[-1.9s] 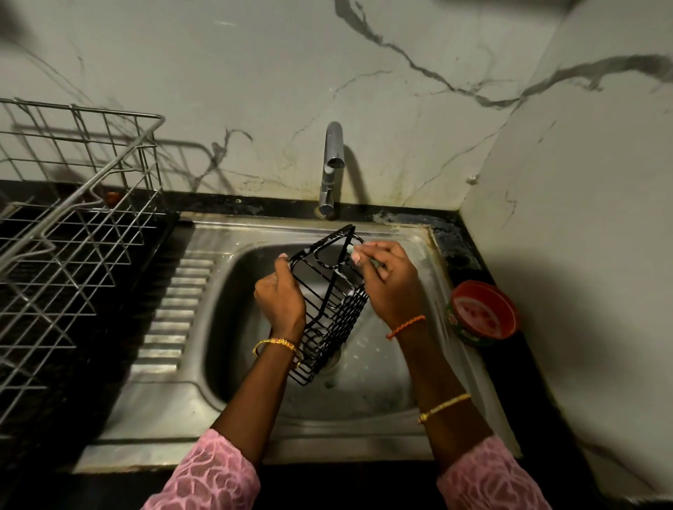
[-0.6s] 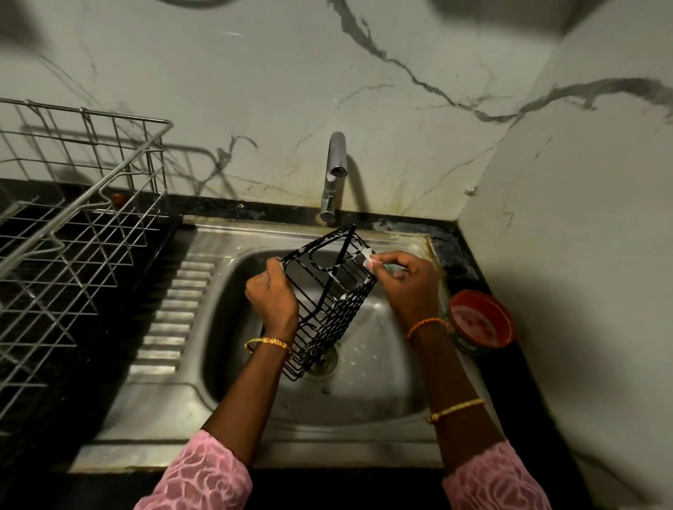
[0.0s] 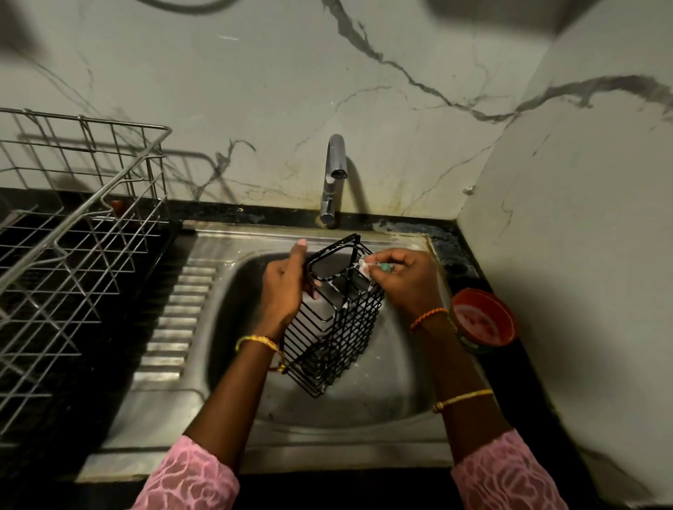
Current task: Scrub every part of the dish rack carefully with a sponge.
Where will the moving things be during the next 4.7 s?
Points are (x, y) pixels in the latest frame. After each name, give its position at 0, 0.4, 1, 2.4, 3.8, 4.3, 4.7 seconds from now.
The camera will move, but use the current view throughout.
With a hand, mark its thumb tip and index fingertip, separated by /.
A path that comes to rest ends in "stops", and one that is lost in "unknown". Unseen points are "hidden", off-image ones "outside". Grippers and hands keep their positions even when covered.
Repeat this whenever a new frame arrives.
small black wire rack: (333, 315) (344, 306) (333, 317) (325, 318) (327, 320) (318, 321) (317, 319)
small green sponge: (372, 268) (364, 285) (349, 271) (351, 263) (367, 270) (344, 290) (342, 282)
left hand: (309, 245)/(318, 278) (342, 245)/(340, 278) (334, 259)/(334, 290) (311, 246)/(321, 298) (306, 272)/(293, 317) (301, 264)/(293, 314) (296, 261)/(296, 305)
right hand: (367, 266)/(368, 259) (374, 298)/(369, 290) (363, 287)/(357, 281) (356, 263)/(349, 257) (369, 270)/(363, 265) (342, 291)/(336, 284) (338, 279)/(333, 273)

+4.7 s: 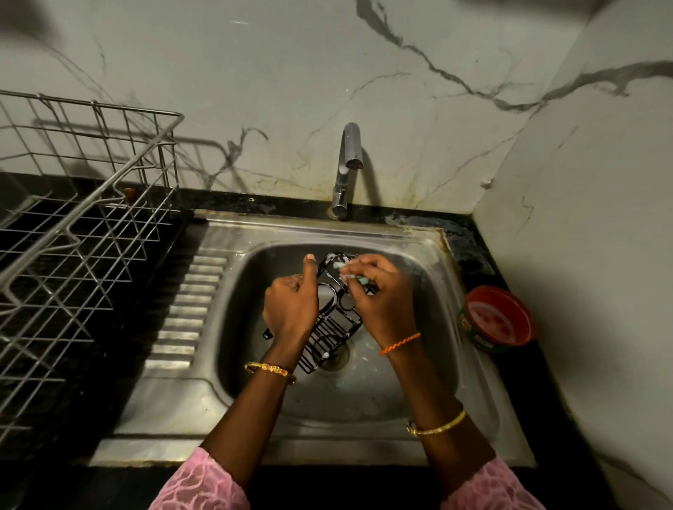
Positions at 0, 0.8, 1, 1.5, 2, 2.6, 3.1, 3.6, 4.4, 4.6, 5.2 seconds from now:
small black wire rack: (328, 312) (330, 293) (329, 297) (332, 301) (339, 308) (344, 327) (340, 319) (353, 317) (345, 301) stops
small green sponge: (354, 276) (361, 290) (353, 258) (360, 286) (361, 291) (361, 272) (367, 289) (372, 287) (359, 302) (363, 298) (375, 274)
left hand: (308, 253)/(307, 298) (299, 247)/(297, 295) (317, 251)/(303, 301) (320, 264)/(298, 308) (316, 266)/(297, 311) (325, 254)/(319, 304) (348, 247)/(340, 283) (333, 267)/(329, 289) (320, 265)/(323, 281) (323, 266)/(326, 283) (326, 264)/(331, 281)
right hand: (351, 272)/(346, 267) (366, 295)/(361, 287) (364, 260)/(360, 250) (367, 286)/(362, 276) (360, 293)/(356, 288) (353, 272)/(356, 265) (369, 280)/(373, 272) (370, 289)/(371, 269) (360, 311)/(355, 302) (358, 299)/(356, 290) (378, 281)/(381, 272)

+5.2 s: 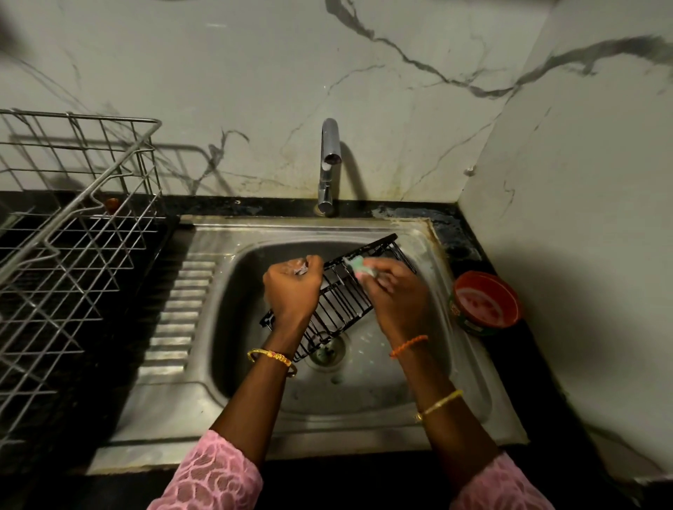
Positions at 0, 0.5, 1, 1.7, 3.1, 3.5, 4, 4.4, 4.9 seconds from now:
small black wire rack: (336, 294) (332, 300) (332, 293) (328, 297) (329, 305) (329, 304) (329, 303) (331, 301) (340, 308)
small green sponge: (361, 266) (353, 285) (365, 314) (360, 282) (370, 288) (378, 303) (379, 301) (368, 266) (375, 268)
left hand: (312, 260)/(317, 276) (312, 268)/(318, 286) (296, 266)/(301, 280) (293, 268)/(297, 287) (302, 276)/(304, 296) (299, 276)/(302, 296) (295, 277)/(298, 296) (298, 274)/(300, 299) (310, 273)/(308, 296)
right hand: (364, 273)/(366, 264) (351, 286)/(350, 281) (363, 318)/(363, 314) (352, 283)/(351, 279) (367, 284)/(364, 278) (377, 303)/(376, 296) (385, 303)/(386, 292) (370, 265)/(368, 260) (374, 266)/(373, 261)

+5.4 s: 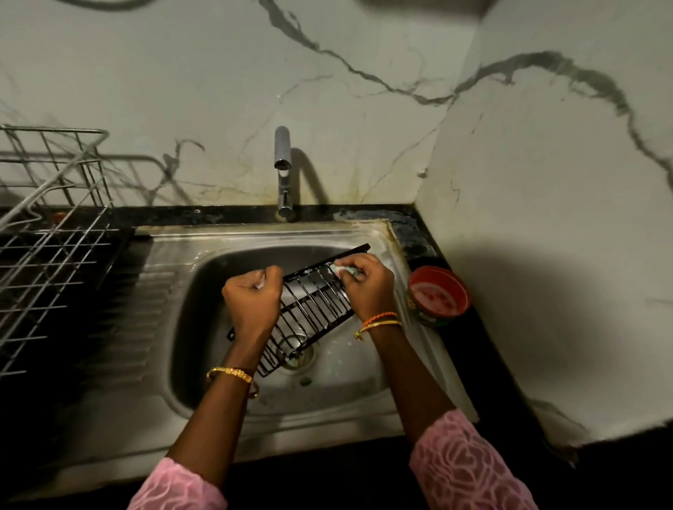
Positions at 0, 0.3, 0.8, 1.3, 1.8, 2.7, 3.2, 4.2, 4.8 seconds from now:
small black wire rack: (306, 308) (297, 296) (281, 289) (273, 297) (264, 303) (271, 301) (271, 297) (302, 302) (291, 303)
small green sponge: (343, 270) (353, 294) (322, 246) (319, 257) (289, 259) (328, 249) (328, 263) (341, 255) (333, 244)
left hand: (271, 271)/(272, 295) (259, 261)/(259, 281) (244, 257)/(245, 277) (238, 268)/(232, 288) (234, 265)/(230, 289) (226, 266)/(225, 291) (225, 267)/(223, 291) (282, 265)/(273, 305) (292, 257)/(287, 294)
right hand: (343, 271)/(339, 265) (354, 293)/(352, 286) (323, 245)/(323, 238) (319, 255)/(317, 252) (300, 260)/(296, 254) (331, 248)/(326, 243) (331, 262)/(330, 259) (338, 254)/(337, 247) (329, 241)/(328, 236)

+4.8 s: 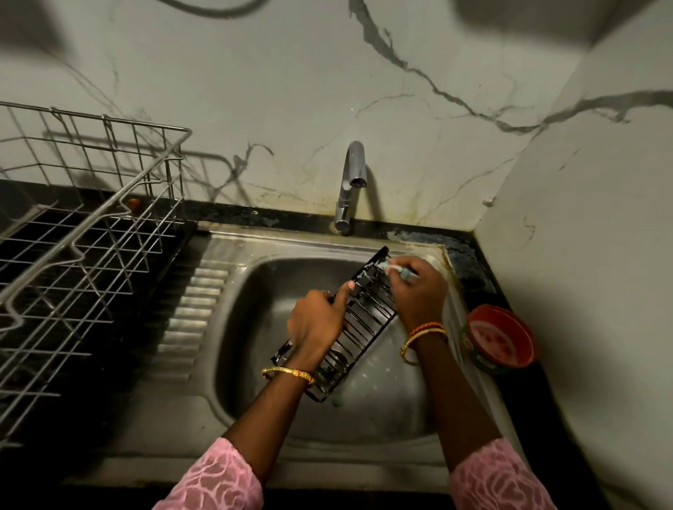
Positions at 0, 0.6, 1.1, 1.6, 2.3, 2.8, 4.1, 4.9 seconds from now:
small black wire rack: (344, 325) (344, 330) (347, 325) (344, 325) (342, 327) (353, 334) (336, 324) (346, 338)
small green sponge: (396, 270) (382, 278) (394, 286) (393, 264) (407, 285) hidden (400, 295) (391, 287)
left hand: (352, 278)/(340, 315) (355, 282)/(341, 317) (353, 275)/(342, 313) (349, 276)/(338, 312) (353, 278)/(342, 311) (339, 252)/(353, 313) (340, 277)/(327, 312) (343, 283)/(340, 315)
right hand: (392, 266)/(392, 261) (380, 274)/(378, 268) (396, 285)/(390, 280) (390, 264)/(392, 257) (406, 288)/(404, 281) (356, 304)/(348, 300) (402, 292)/(402, 284) (387, 286)/(382, 281)

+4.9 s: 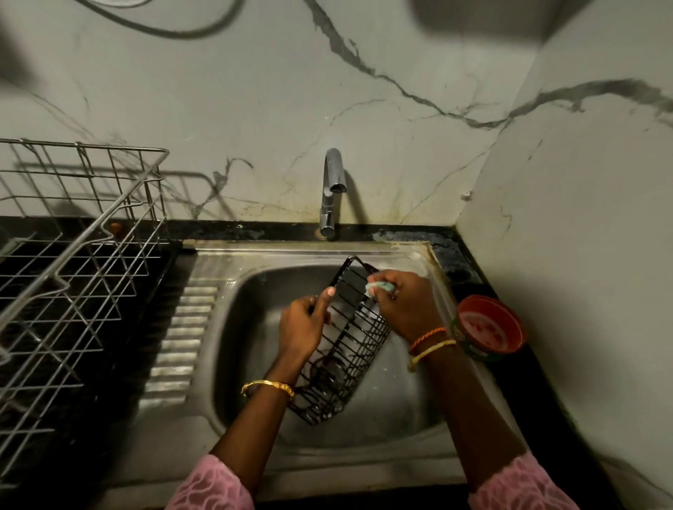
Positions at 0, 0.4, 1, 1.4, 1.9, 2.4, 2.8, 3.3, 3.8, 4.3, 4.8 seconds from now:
small black wire rack: (341, 342) (350, 354) (341, 349) (346, 338) (337, 319) (339, 326) (339, 342) (339, 342) (344, 341) (343, 324) (340, 326)
small green sponge: (380, 287) (358, 308) (353, 293) (360, 289) (379, 290) (373, 292) (370, 297) (357, 284) (358, 278) (379, 272) (335, 297)
left hand: (333, 288)/(332, 319) (335, 277)/(349, 310) (331, 274)/(339, 303) (339, 278)/(344, 304) (321, 268)/(321, 297) (326, 271)/(325, 299) (332, 267)/(338, 282) (330, 254)/(337, 300) (340, 260)/(335, 299) (328, 269)/(328, 296) (320, 270)/(333, 300)
right hand: (376, 286)/(370, 282) (359, 303)/(351, 298) (348, 293)/(347, 288) (353, 289)/(352, 282) (375, 289)/(376, 280) (369, 295)/(370, 293) (362, 296)/(363, 295) (364, 277)/(358, 273) (364, 270)/(361, 266) (385, 272)/(380, 266) (347, 297)/(331, 293)

